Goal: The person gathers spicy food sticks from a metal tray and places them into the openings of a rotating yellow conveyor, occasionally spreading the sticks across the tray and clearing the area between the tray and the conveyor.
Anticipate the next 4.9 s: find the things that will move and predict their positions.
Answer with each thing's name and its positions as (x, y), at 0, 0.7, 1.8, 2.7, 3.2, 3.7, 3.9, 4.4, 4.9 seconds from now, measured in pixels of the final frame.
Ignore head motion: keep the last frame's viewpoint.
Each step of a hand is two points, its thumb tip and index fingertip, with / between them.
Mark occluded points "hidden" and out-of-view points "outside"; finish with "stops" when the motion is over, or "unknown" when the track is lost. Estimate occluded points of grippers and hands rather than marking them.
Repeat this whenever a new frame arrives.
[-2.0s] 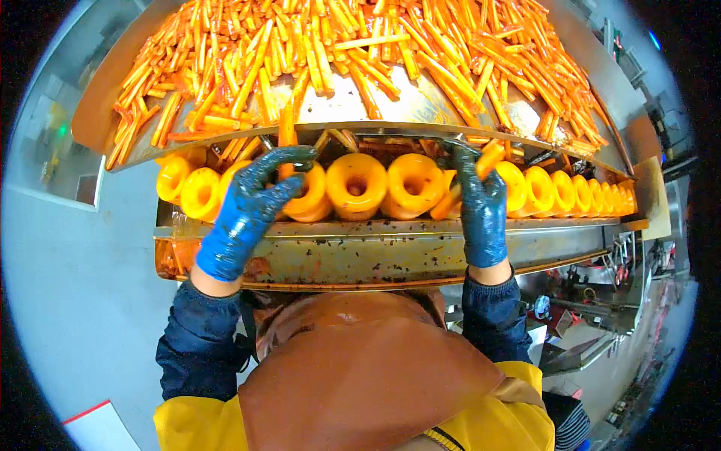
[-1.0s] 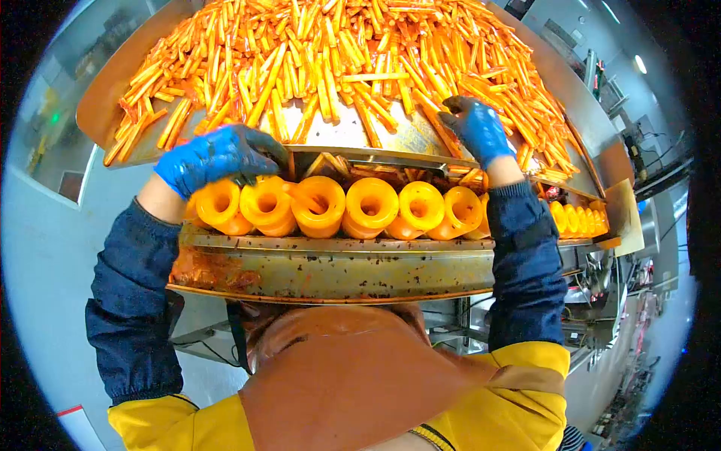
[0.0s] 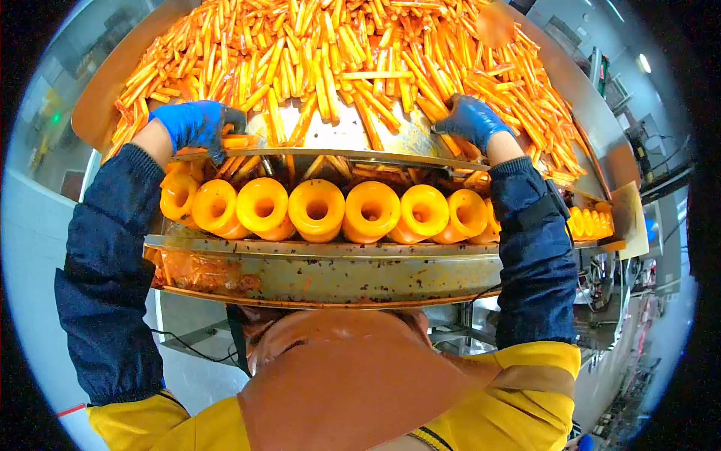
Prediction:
bunch of spicy sticks: (234, 133) (240, 108) (265, 205) (265, 218) (291, 228) (352, 271) (276, 209) (269, 173) (254, 196)
bunch of spicy sticks: (445, 122) (460, 109) (488, 185) (461, 196) (443, 192) (373, 197) (406, 185) hidden hidden
orange spicy stick: hidden hidden hidden hidden (387, 300) (387, 300) (387, 300) (372, 294) (360, 281)
left hand: (217, 162)/(240, 132) (254, 101)/(253, 76) (279, 203)/(266, 176) (287, 222)/(274, 195) (308, 239)/(297, 205) (361, 295)/(360, 280) (309, 218)/(300, 201) (294, 188)/(290, 180) (271, 202)/(272, 182)
right hand: (438, 129)/(452, 108) (458, 117)/(464, 116) (470, 196)/(470, 185) (449, 204)/(453, 208) (420, 192)/(428, 176) (351, 214)/(342, 209) (382, 200)/(388, 185) (384, 289)/(384, 287) (370, 296)/(369, 274)

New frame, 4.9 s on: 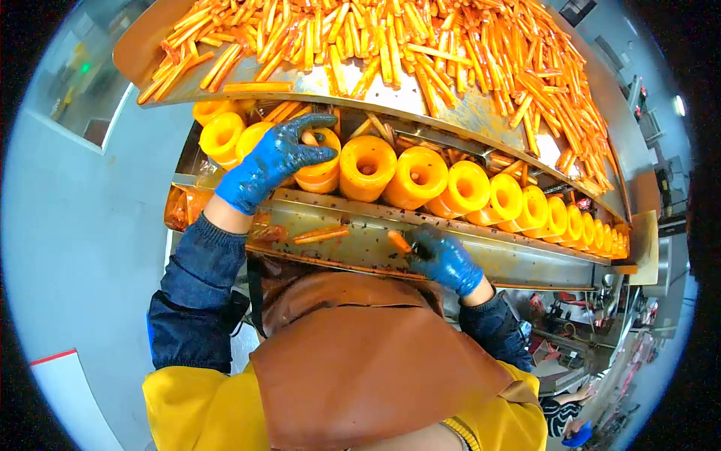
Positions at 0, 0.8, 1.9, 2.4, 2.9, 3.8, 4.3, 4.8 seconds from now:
bunch of spicy sticks: (310, 139) (241, 103) hidden hidden hidden hidden hidden hidden
bunch of spicy sticks: (433, 88) (433, 88) (440, 77) (467, 106) (394, 141) (326, 121) hidden hidden
bunch of spicy sticks: hidden hidden (347, 72) (363, 60) (321, 47) (231, 141) (246, 114) (239, 103)
left hand: (328, 146)/(330, 130) (264, 112)/(263, 103) (267, 93)/(267, 86) (393, 62)/(369, 44) (325, 45)/(330, 44) (240, 137)/(243, 120) (261, 131)/(253, 118) (247, 142)/(248, 127)
right hand: (407, 259)/(407, 238) (313, 233)/(316, 235) (431, 66)/(438, 58) (450, 95)/(460, 92) (385, 134)/(393, 134) (312, 124)/(316, 113) (430, 138)/(433, 120) (496, 121)/(498, 118)

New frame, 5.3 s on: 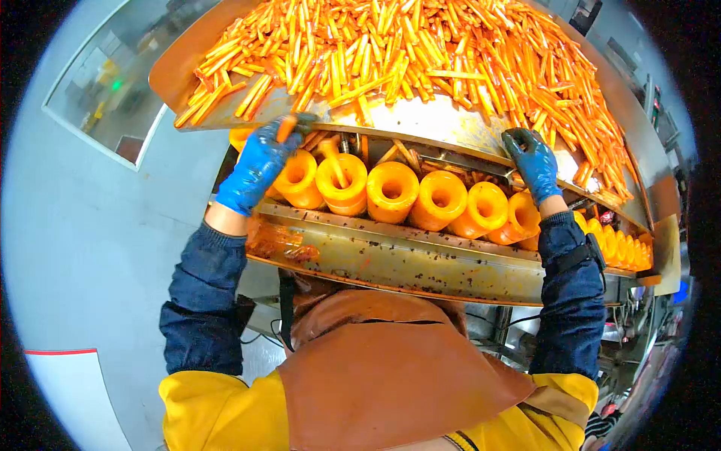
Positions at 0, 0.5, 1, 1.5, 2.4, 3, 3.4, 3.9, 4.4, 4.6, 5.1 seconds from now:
bunch of spicy sticks: hidden (302, 81) (281, 57) (299, 155) (252, 156) (247, 154) (224, 146) (228, 138) hidden hidden hidden
pair of spicy sticks: (255, 97) (255, 97) (255, 97) (255, 97) (255, 97) (255, 97) (255, 97) (255, 97) (257, 100) (233, 86) (210, 141)
left hand: (299, 137)/(300, 125) (331, 57)/(314, 46) (290, 50)/(290, 47) (317, 159)/(319, 149) (263, 153)/(267, 135) (255, 149)/(260, 133) (236, 139)/(236, 118) (241, 121)/(239, 114) (268, 101)/(257, 100) (248, 89)/(247, 88) (217, 127)/(220, 122)

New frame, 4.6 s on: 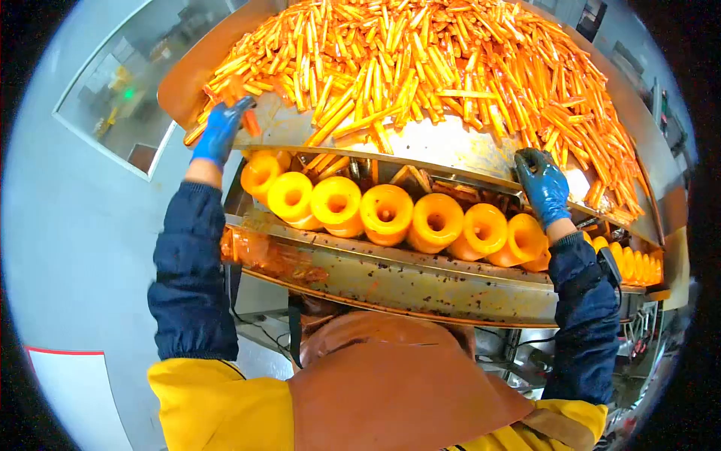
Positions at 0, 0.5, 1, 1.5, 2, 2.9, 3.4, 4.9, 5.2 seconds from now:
pair of spicy sticks: (240, 107) (217, 164) hidden hidden hidden hidden hidden hidden hidden
bunch of spicy sticks: (331, 121) (331, 121) (331, 121) (329, 123) (244, 106) (237, 165) (241, 169) hidden hidden
bunch of spicy sticks: hidden hidden hidden hidden hidden hidden hidden (340, 85) (263, 74)
left hand: (255, 111)/(255, 109) (224, 151)/(228, 145) (310, 124)/(305, 112) (341, 119)/(326, 108) (248, 107)/(255, 97) (240, 160)/(245, 148) (245, 161)/(247, 143) (350, 72)/(347, 75) (264, 63)/(267, 61)

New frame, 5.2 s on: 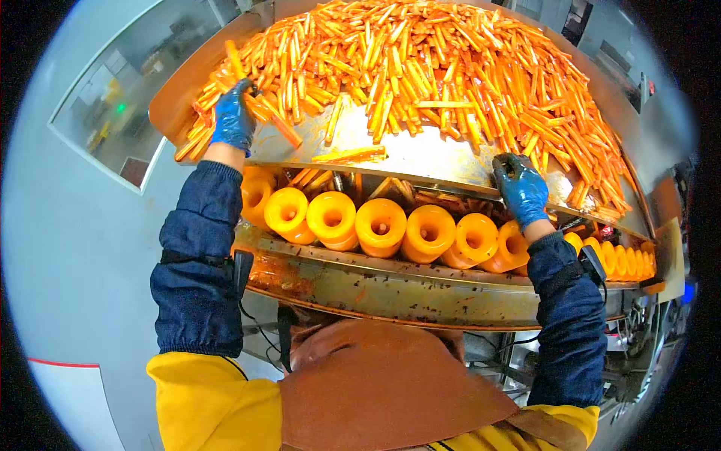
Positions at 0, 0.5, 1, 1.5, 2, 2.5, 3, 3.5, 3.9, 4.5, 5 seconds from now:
bunch of spicy sticks: (248, 92) (227, 176) (224, 171) (218, 186) (216, 188) (206, 177) (242, 192) hidden hidden hidden hidden
orange spicy stick: (281, 124) (277, 143) (277, 143) (277, 143) (277, 143) (277, 143) (277, 143) (277, 143) (277, 143) hidden hidden
pile of spicy sticks: (415, 74) (415, 74) (415, 74) (415, 74) (415, 74) (415, 74) (415, 74) (394, 76) (392, 87) (412, 92) (412, 92)
bunch of spicy sticks: hidden hidden hidden hidden hidden hidden hidden hidden hidden (331, 130) (299, 90)
left hand: (248, 82)/(251, 80) (228, 191)/(228, 178) (239, 166)/(240, 150) (221, 176)/(218, 158) (219, 177)/(212, 158) (199, 165)/(194, 148) (235, 158)/(223, 141) (220, 80)/(217, 76) (315, 75)/(305, 61) (331, 146)/(347, 114) (302, 87)/(301, 79)

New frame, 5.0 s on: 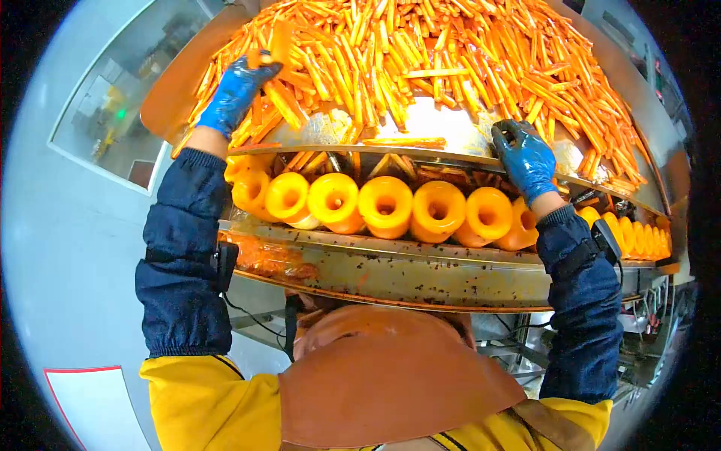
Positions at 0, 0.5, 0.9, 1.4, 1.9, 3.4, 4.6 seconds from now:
bunch of spicy sticks: (277, 73) (304, 207) (269, 169) (257, 204) hidden hidden hidden
bunch of spicy sticks: hidden (258, 126) (258, 126) (258, 126) (258, 126) (259, 129) (221, 180)
left hand: (279, 70)/(278, 62) (309, 185)/(312, 178) (259, 156)/(258, 140) (267, 182)/(273, 183) (267, 160)/(265, 147) (275, 125)/(269, 118) (220, 164)/(228, 156)

